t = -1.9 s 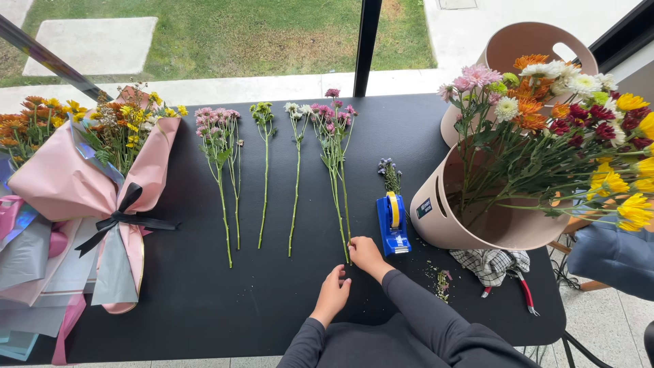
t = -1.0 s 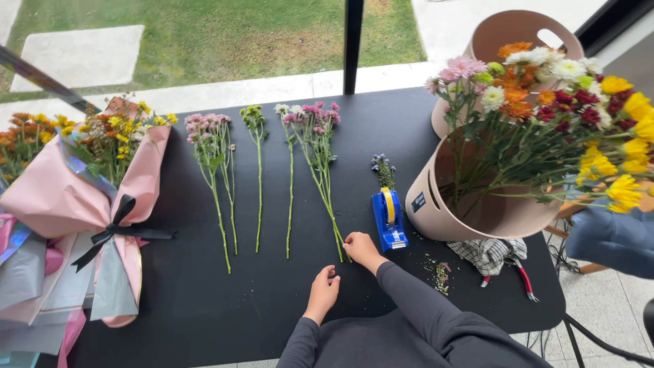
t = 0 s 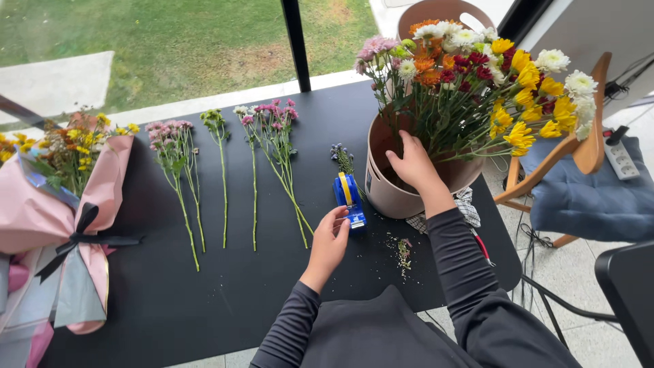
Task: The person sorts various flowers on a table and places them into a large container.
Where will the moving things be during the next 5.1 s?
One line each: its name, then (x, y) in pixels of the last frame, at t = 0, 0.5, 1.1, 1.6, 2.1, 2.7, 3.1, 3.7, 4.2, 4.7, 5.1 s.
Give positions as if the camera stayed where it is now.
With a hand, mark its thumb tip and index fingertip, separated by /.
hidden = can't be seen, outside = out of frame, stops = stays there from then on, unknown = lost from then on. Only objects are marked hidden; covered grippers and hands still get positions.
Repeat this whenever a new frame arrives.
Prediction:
pale pink chrysanthemum stem: (390, 107) (370, 125) (391, 127) (418, 132) (312, 188) (298, 193) (299, 194) stops
left hand: (347, 222)/(346, 206) (351, 227)/(350, 212) (352, 223)/(353, 209) (405, 179)/(400, 162) (367, 186)/(372, 182) (341, 186)/(346, 182) (341, 185)/(346, 183) stops
right hand: (388, 154)/(401, 133) (379, 161)/(390, 137) (397, 154)/(397, 146) (424, 149)/(423, 148) (382, 215)/(383, 192) (403, 204)/(426, 174) (401, 205)/(422, 174) (403, 203)/(437, 171) (402, 205)/(426, 174) (404, 202)/(432, 172) (409, 202)/(438, 172)

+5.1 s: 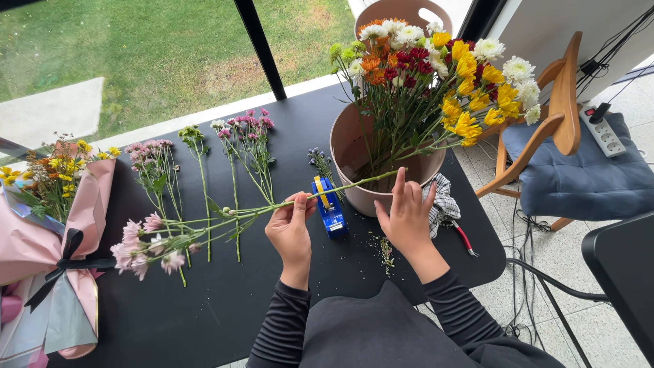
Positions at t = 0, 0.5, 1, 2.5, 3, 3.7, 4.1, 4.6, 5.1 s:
pale pink chrysanthemum stem: (261, 210) (258, 213) (256, 214) (224, 250) (195, 257) (165, 220) (162, 217) stops
left hand: (302, 195)/(303, 194) (300, 197)/(300, 191) (293, 199)/(294, 194) (253, 232)/(258, 231) (216, 273)/(219, 279) (199, 305)/(200, 296) (183, 305)/(186, 298) (179, 298)/(182, 291) (176, 280)/(180, 271)
right hand: (377, 202)/(399, 170) (377, 203)/(392, 170) (378, 203)/(396, 170) (374, 204)/(403, 182) (255, 291)/(249, 279) (175, 253)/(176, 259) (172, 243)/(174, 247) (166, 247)/(176, 244) (165, 250)/(172, 249)

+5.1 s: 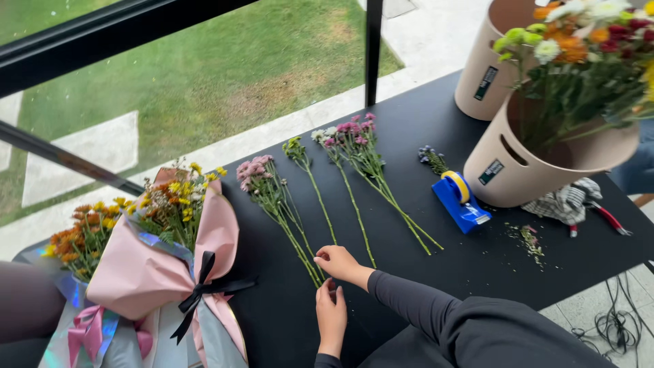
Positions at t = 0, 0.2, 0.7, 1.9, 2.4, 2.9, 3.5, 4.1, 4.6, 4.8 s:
dark red chrysanthemum stem: (577, 82) (577, 82) (577, 82) (581, 103) (565, 108) (531, 147) (524, 187) (521, 186) (535, 191) (543, 194)
left hand: (337, 288)/(333, 278) (368, 272)/(361, 253) (476, 232)/(470, 215) (570, 133)/(558, 142) (567, 126)/(557, 129) (543, 141)/(539, 141) (518, 177)/(518, 177) (511, 180)/(512, 183) (527, 184)/(525, 178) (542, 184)/(543, 177)
right hand: (315, 258)/(316, 258) (337, 246)/(332, 246) (454, 198)/(442, 198) (620, 133)/(612, 130) (623, 133)/(612, 129) (624, 137)/(615, 133) (560, 179)/(570, 145) (555, 180)/(562, 148) (558, 174)/(553, 156) (560, 173)/(555, 155)

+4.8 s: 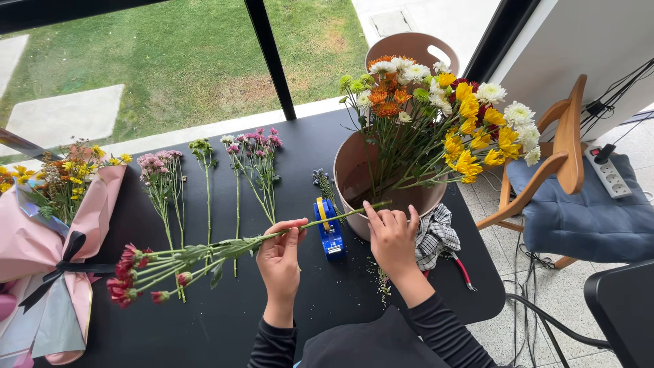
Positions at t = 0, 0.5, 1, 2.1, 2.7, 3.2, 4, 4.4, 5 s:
dark red chrysanthemum stem: (250, 241) (251, 242) (243, 242) (245, 244) (217, 251) (121, 298) (318, 252) (336, 263) (294, 183)
left hand: (296, 231)/(296, 224) (291, 232)/(293, 230) (282, 230)/(283, 228) (284, 230)/(285, 230) (257, 229)/(259, 229) (174, 259)/(173, 259) (305, 260)/(312, 257) (314, 261)/(318, 255) (282, 255)/(272, 245)
right hand: (372, 222)/(366, 204) (371, 223)/(367, 200) (366, 231)/(375, 199) (356, 231)/(373, 196) (361, 230)/(378, 201) (342, 249)/(349, 226) (315, 262)/(311, 254) (323, 262)/(323, 266) (302, 231)/(301, 228)

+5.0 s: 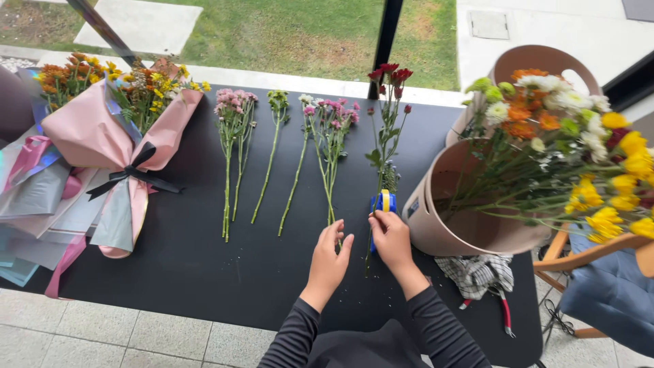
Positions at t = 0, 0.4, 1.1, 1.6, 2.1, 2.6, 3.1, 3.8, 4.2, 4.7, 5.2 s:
magenta flower stems: (329, 172) (329, 172) (329, 172) (329, 172) (335, 167) (333, 158) stops
dark red chrysanthemum stem: (382, 169) (364, 162) (364, 173) (361, 162) stops
left hand: (351, 237)/(341, 222) (295, 213)/(292, 206) (295, 185)/(293, 187) (291, 188)/(289, 190) (290, 190)/(287, 192) (290, 190)/(287, 191) (280, 174)/(276, 173) (270, 182)/(266, 179) (295, 170)/(287, 163) (290, 172)/(278, 174) (288, 167)/(292, 168)
right hand: (371, 218)/(370, 215) (355, 189)/(355, 188) (359, 191)/(362, 191) (319, 181)/(328, 169) (326, 183)/(332, 181) (325, 170)/(328, 173) (335, 172)/(342, 173) (338, 170)/(342, 171) (325, 167)/(343, 158) (331, 169)/(344, 157) (306, 174)/(319, 169)

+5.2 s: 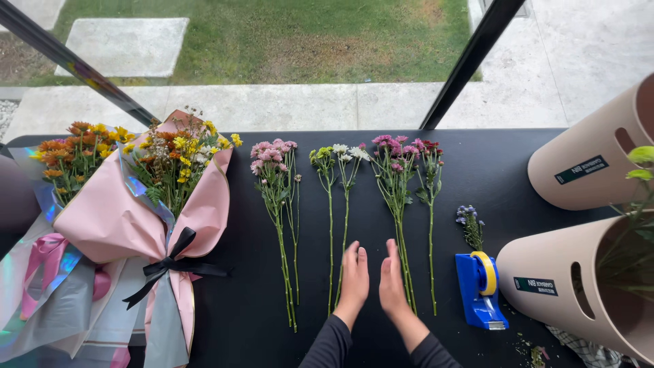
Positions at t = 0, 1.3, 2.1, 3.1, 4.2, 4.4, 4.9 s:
large green pompom flower stem: (625, 220) (625, 220) outside outside outside outside outside
left hand: (360, 250)/(357, 242) (627, 260)/(587, 226) outside outside outside outside outside
right hand: (387, 260)/(392, 241) outside outside outside outside outside outside

